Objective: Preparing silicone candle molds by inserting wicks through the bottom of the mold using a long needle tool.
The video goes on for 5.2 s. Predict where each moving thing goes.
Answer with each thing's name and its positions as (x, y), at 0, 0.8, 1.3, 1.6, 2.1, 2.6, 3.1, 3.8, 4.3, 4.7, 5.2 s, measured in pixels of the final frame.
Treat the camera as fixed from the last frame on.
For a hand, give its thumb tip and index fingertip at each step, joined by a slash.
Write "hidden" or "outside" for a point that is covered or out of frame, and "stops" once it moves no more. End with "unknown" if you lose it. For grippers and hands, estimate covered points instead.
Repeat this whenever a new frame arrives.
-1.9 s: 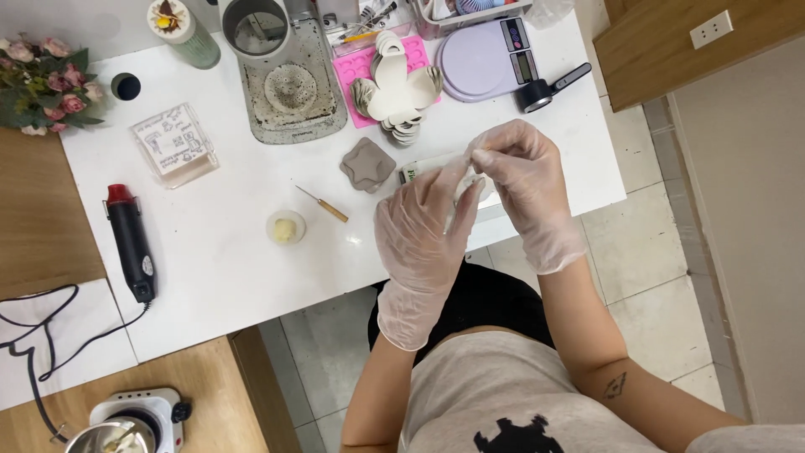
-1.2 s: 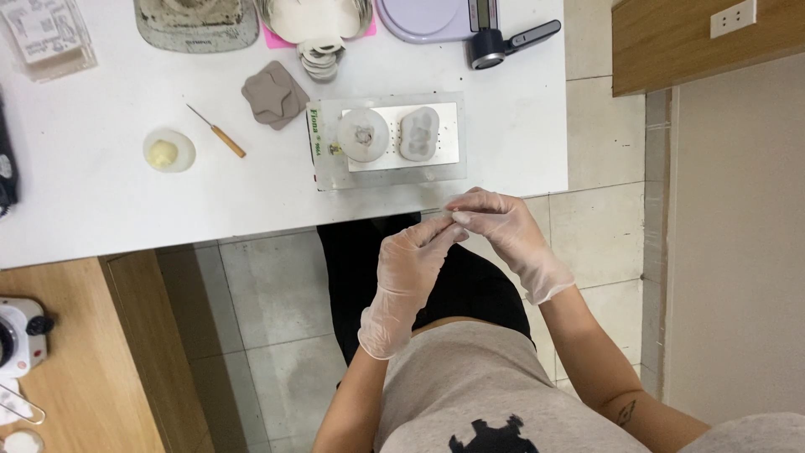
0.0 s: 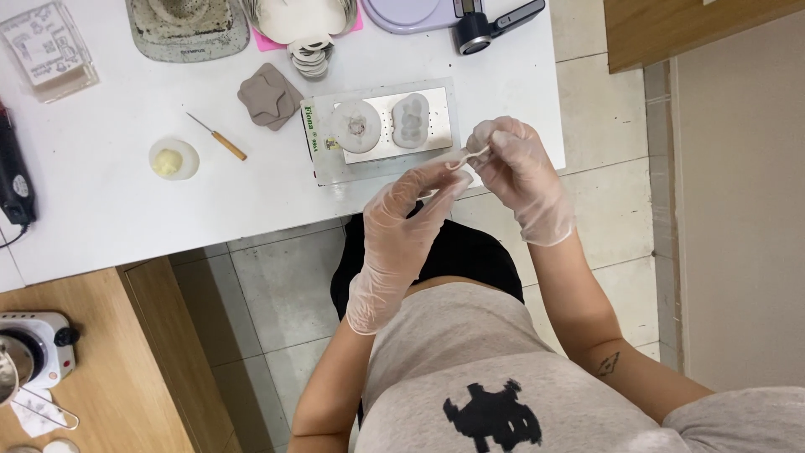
white candle wick: (468, 157) (487, 175) (489, 159) (493, 144) (495, 147) (449, 181) (467, 146) (598, 7) hidden hidden hidden
oblong translucent silicone mold: (410, 121) (410, 121) (410, 121) (410, 121) (410, 121) (410, 121) (410, 121) outside outside outside outside
left hand: (460, 188)/(455, 162) (469, 163)/(480, 164) (458, 114)/(482, 125) (439, 103)/(491, 121) (472, 119)/(483, 116) (446, 162)/(452, 161) (407, 168)/(391, 76) (520, 32)/outside outside outside outside
right hand: (499, 133)/(494, 147) (502, 176)/(507, 172) (504, 175)/(503, 175) (531, 160)/(520, 179) (483, 166)/(533, 113) (454, 185)/(454, 184) (473, 155)/(466, 147) (582, 37)/(606, 45) unknown

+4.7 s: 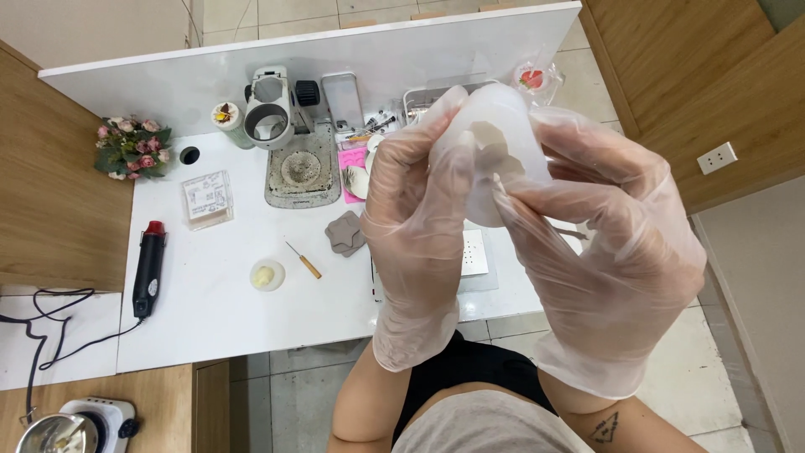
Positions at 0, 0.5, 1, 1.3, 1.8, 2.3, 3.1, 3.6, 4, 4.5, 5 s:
white candle wick: (503, 189) (480, 172) (497, 157) (501, 161) (496, 183) (499, 185) (514, 190) hidden hidden hidden (541, 205)
oblong translucent silicone mold: (491, 154) (485, 155) (499, 159) (509, 164) (506, 179) (508, 182) (519, 186) (509, 189) (505, 189) (496, 189) (481, 191)
left hand: (468, 162)/(452, 130) (438, 148)/(444, 135) (460, 140)/(460, 139) (468, 142)/(467, 144) (460, 175)/(451, 171) (479, 181)/(454, 172) (494, 190)/(472, 184) (484, 189)/(462, 180) (481, 193)/(462, 182) (514, 210)/(434, 173) (522, 213)/(470, 173)
right hand: (484, 184)/(522, 188) (480, 178)/(504, 163) (500, 163)/(528, 155) (505, 164)/(531, 143) (497, 201)/(516, 168) (514, 205)/(517, 171) (533, 208)/(539, 192) (515, 193)/(533, 185) (526, 204)/(506, 192) (524, 201)/(538, 194) (551, 195)/(567, 206)

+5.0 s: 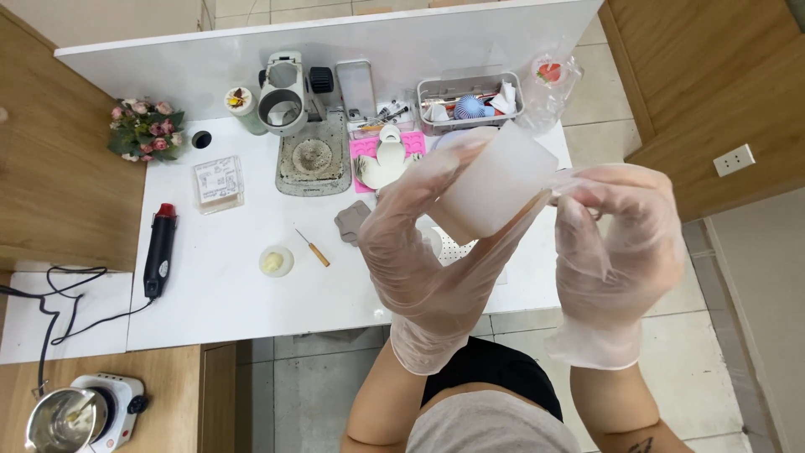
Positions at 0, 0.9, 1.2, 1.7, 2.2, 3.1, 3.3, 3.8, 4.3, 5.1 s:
white candle wick: (555, 199) (509, 156) (491, 177) (519, 165) (587, 130) (510, 182) (498, 199) (450, 222) (417, 195) (409, 114)
oblong translucent silicone mold: (496, 182) (428, 177) (409, 200) (418, 192) (464, 177) (444, 210) (441, 227) (405, 241) (393, 213) (391, 218)
left hand: (536, 206)/(485, 163) (468, 199)/(387, 168) (456, 222)/(360, 193) (461, 219)/(379, 189) (502, 198)/(506, 170) (478, 205)/(460, 183) (463, 218)/(450, 192) (417, 231)/(413, 217) (399, 203)/(394, 191) (386, 211)/(384, 208)
right hand: (566, 188)/(581, 201) (428, 167)/(494, 89) (411, 199)/(470, 112) (528, 151)/(589, 32) (554, 147)/(606, 82) (495, 187)/(523, 170) (488, 205)/(511, 188) (477, 219)/(472, 215) (435, 185)/(428, 196) (410, 111)/(409, 108)

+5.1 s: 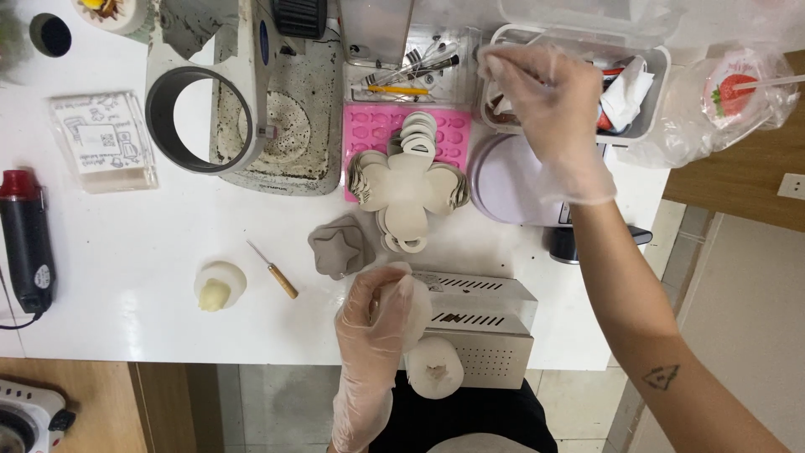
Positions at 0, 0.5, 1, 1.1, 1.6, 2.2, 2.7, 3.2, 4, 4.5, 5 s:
white candle wick: (488, 69) hidden hidden hidden (518, 190) outside outside outside outside outside outside
oblong translucent silicone mold: (413, 310) (410, 315) (404, 334) (406, 344) (416, 399) outside outside outside outside outside outside
thin metal pin with dark round end: hidden hidden (407, 49) (420, 49) (541, 232) outside outside outside outside hidden hidden
left hand: (405, 291)/(401, 275) (406, 290)/(401, 279) (398, 305)/(394, 292) (403, 313)/(398, 300) (397, 354)/(412, 345) outside outside outside outside outside outside
right hand: (492, 64)/(490, 51) (386, 92)/(391, 76) (412, 33)/(424, 48) (435, 22)/(425, 31) (567, 207)/(542, 229) outside outside outside outside outside outside

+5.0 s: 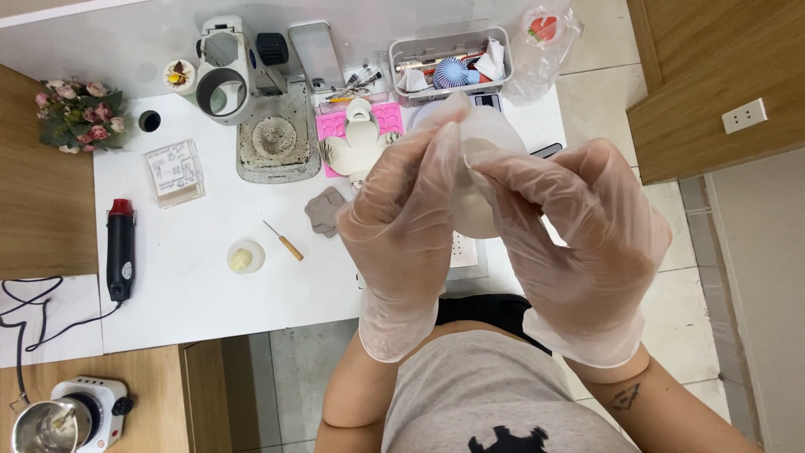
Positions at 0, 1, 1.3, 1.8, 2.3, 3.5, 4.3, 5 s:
white candle wick: (467, 161) (504, 158) (515, 157) (528, 149) (568, 166) hidden hidden hidden
oblong translucent silicone mold: (483, 170) (505, 169) (511, 182) (517, 173) (542, 178) (304, 279) (200, 364) (95, 353)
wooden-handled needle awl: (284, 242) (284, 242) (284, 242) (284, 242) (284, 242) (284, 242) (284, 242) (260, 206)
thin metal pin with dark round end: hidden hidden hidden hidden (652, 183) (431, 240) hidden hidden
left hand: (448, 153)/(447, 127) (469, 138)/(467, 125) (497, 177)/(503, 116) (502, 114)/(503, 119) (524, 125)/(529, 115) (300, 263)/(302, 258) (202, 354)/(190, 348) (117, 351)/(74, 334)
right hand: (485, 178)/(500, 157) (503, 166)/(527, 142) (525, 166)/(540, 145) (536, 161)/(552, 135) (584, 170)/(631, 170) (416, 215)/(425, 221) (287, 243)/(293, 234) (263, 199)/(265, 193)

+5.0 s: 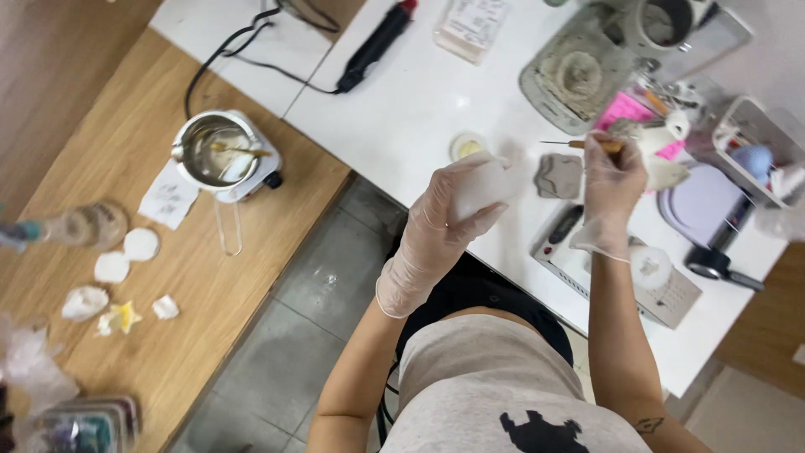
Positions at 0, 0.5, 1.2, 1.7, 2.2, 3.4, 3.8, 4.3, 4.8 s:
oblong translucent silicone mold: (481, 191) (747, 261) outside outside outside outside outside outside outside
wooden-handled needle awl: (581, 145) outside outside outside outside outside outside outside outside
left hand: (502, 209)/(484, 159) (743, 308)/(803, 222) outside outside outside outside outside outside outside
right hand: (591, 143)/(595, 139) outside outside outside outside outside outside outside outside

